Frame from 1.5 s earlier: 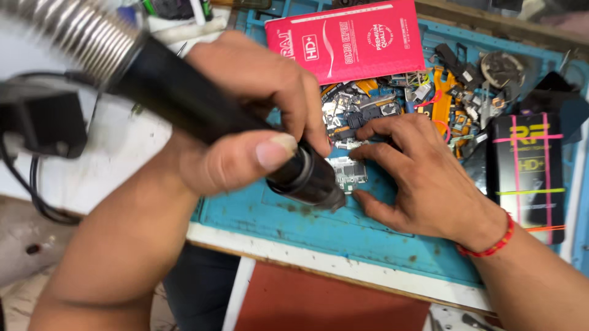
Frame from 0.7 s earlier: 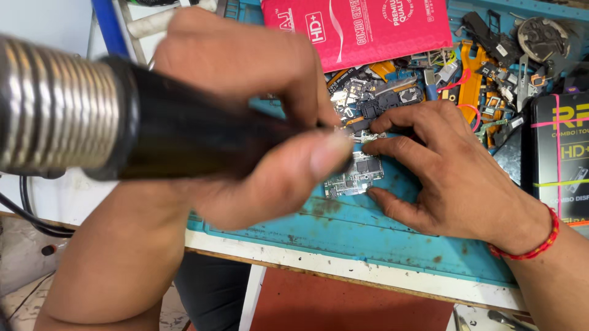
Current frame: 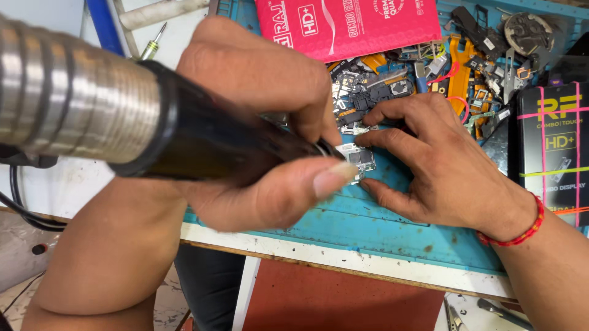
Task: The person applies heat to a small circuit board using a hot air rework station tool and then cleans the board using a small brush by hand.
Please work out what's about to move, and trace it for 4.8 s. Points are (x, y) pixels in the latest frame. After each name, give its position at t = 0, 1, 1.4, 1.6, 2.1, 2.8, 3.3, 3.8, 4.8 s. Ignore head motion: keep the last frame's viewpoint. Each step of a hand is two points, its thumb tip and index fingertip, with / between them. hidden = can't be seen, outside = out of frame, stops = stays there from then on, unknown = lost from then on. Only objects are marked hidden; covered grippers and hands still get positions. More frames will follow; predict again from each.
black hot air gun: (230, 138) (218, 86) (222, 90) (210, 89) (233, 102) (232, 85) (228, 109) (199, 99) (202, 217)
small circuit board: (355, 162) (350, 159) (354, 161) (343, 165) (356, 161) (344, 165) (349, 162) (342, 165) (336, 162)
left hand: (331, 162)/(288, 139) (309, 131)/(263, 131) (306, 139)/(265, 137) (309, 122)/(268, 126) (310, 133)/(268, 133) (307, 123)/(251, 123) (311, 148)/(251, 139) (293, 122)/(256, 127) (207, 204)/(235, 181)
right hand: (370, 187)/(363, 142) (367, 183)/(361, 139) (368, 183)/(362, 140) (367, 184)/(361, 140) (369, 186)/(363, 143) (369, 186)/(362, 142) (369, 184)/(360, 141) (373, 178)/(367, 142) (366, 169)/(359, 138)

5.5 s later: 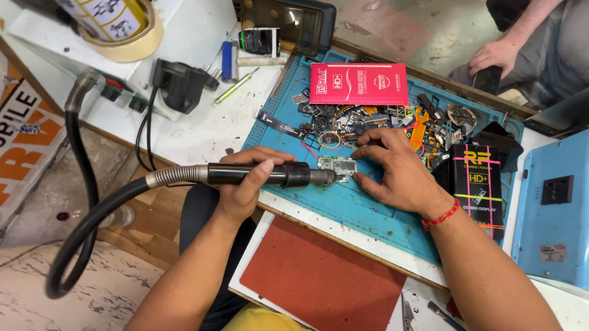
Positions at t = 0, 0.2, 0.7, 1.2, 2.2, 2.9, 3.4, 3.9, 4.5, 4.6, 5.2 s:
black hot air gun: (269, 175) (273, 172) (273, 170) (278, 167) (258, 167) (268, 202) (251, 170) (257, 176) (253, 172) stops
left hand: (267, 161)/(279, 160) (270, 159)/(282, 158) (275, 163)/(287, 159) (282, 168)/(289, 160) (253, 153)/(264, 160) (290, 204)/(287, 184) (269, 157)/(276, 161) (273, 158)/(277, 159) (275, 160)/(277, 159) (271, 155)/(274, 154) (269, 162)/(274, 164)
right hand: (359, 179)/(356, 158) (358, 179)/(355, 159) (358, 179)/(354, 160) (357, 179)/(353, 159) (353, 184)/(351, 152) (304, 208)/(308, 176) (345, 191)/(353, 156) (344, 191)/(347, 159) stops

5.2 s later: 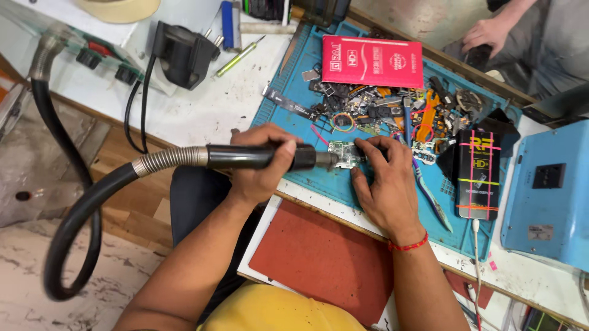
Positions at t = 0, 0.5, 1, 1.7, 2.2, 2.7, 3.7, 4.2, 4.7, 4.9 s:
black hot air gun: (269, 157) (261, 165) (263, 153) (293, 144) (297, 148) (303, 154) (280, 153) (281, 146) (285, 155) (280, 150)
left hand: (290, 142)/(291, 143) (290, 141)/(291, 141) (292, 135)/(293, 135) (297, 136)/(298, 133) (301, 141)/(300, 135) (300, 141)/(298, 135) (288, 135)/(289, 129) (290, 135)/(293, 133) (295, 143)/(297, 136) (291, 137)/(294, 131)
right hand: (355, 171)/(359, 141) (351, 173)/(354, 141) (358, 169)/(354, 136) (359, 164)/(360, 129) (359, 162)/(360, 128) (359, 163)/(360, 129) (357, 164)/(358, 131) stops

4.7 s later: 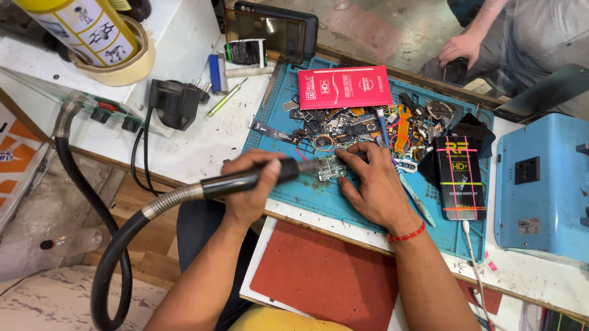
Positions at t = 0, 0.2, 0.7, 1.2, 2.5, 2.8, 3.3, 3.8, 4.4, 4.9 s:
black hot air gun: (256, 177) (252, 173) (248, 177) (252, 210) (189, 106) stops
small circuit board: (332, 167) (332, 167) (330, 171) hidden (338, 177) (339, 182) (336, 178) (344, 174) (344, 166) (344, 166)
purple and teal toothbrush: (416, 200) (416, 200) (416, 200) (416, 200) (359, 196) (367, 199) (363, 191) (348, 204) (368, 170) (365, 194)
left hand: (278, 167)/(280, 161) (275, 162)/(278, 156) (274, 161)/(267, 153) (227, 219)/(229, 200) (335, 197)/(327, 166) (334, 197)/(324, 169) (336, 198)/(325, 170) (339, 199)/(329, 172) (372, 287)/(367, 246) (364, 261)/(358, 218)
right hand: (341, 182)/(339, 151) (342, 182)/(339, 152) (331, 190)/(337, 149) (300, 203)/(297, 166) (382, 224)/(370, 194) (383, 231)/(362, 197) (382, 224)/(361, 194) (378, 223)/(362, 199) (375, 197)/(370, 174) (373, 221)/(368, 196)

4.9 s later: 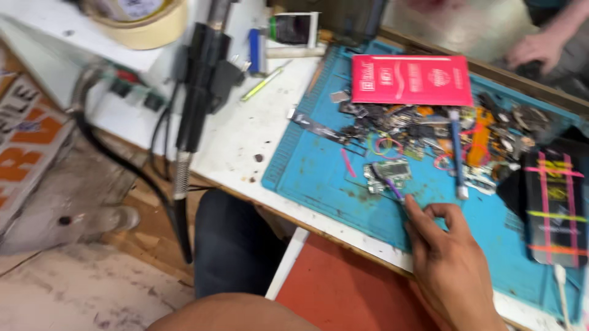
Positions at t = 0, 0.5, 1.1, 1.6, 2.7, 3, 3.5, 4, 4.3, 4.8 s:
small circuit board: (387, 176) (387, 176) (381, 173) (382, 183) (382, 183) (381, 185) (379, 211) (371, 222) (366, 224) (364, 230)
purple and teal toothbrush: (397, 193) (376, 188) (397, 178) (383, 199) (384, 197) (411, 184) (397, 213) (390, 214) (365, 233) (371, 235)
left hand: (406, 300)/(398, 239) (376, 214)/(366, 178) (364, 192)/(352, 159) (367, 196)/(355, 163) (367, 198)/(351, 166) (368, 200)/(351, 167) (366, 221)/(349, 189) (348, 236)/(353, 220) (344, 239)/(347, 226) (345, 239)/(347, 229)
right hand: (406, 226)/(401, 197) (402, 235)/(388, 188) (418, 228)/(392, 182) (412, 229)/(390, 188) (416, 225)/(397, 187) (420, 224)/(407, 189) (412, 256)/(399, 211) (402, 260)/(389, 220) stops

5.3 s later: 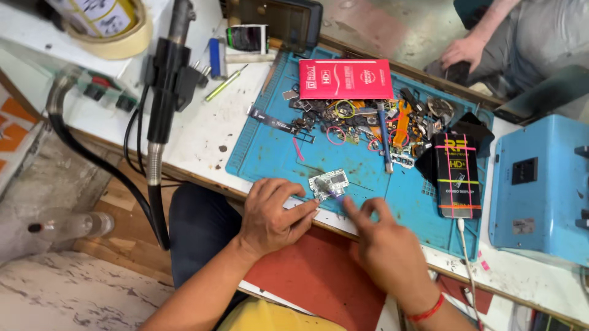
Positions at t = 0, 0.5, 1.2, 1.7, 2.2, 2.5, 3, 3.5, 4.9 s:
purple and teal toothbrush: (340, 199) (333, 201) (346, 201) (352, 184) (342, 203) (334, 207) (346, 196) (355, 206) (344, 184)
left hand: (313, 211)/(317, 202) (323, 208)/(316, 182) (323, 203)/(314, 175) (315, 210)/(317, 202) (323, 210)/(313, 180) (326, 211)/(316, 179) (323, 213)/(311, 174) (324, 208)/(314, 179) (317, 194)/(319, 167)
right hand: (363, 235)/(350, 194) (364, 235)/(347, 197) (366, 239)/(353, 202) (361, 230)/(350, 196) (368, 242)/(351, 203) (367, 241)/(350, 202) (355, 249)/(344, 202) (376, 241)/(358, 207) (379, 197)/(351, 179)

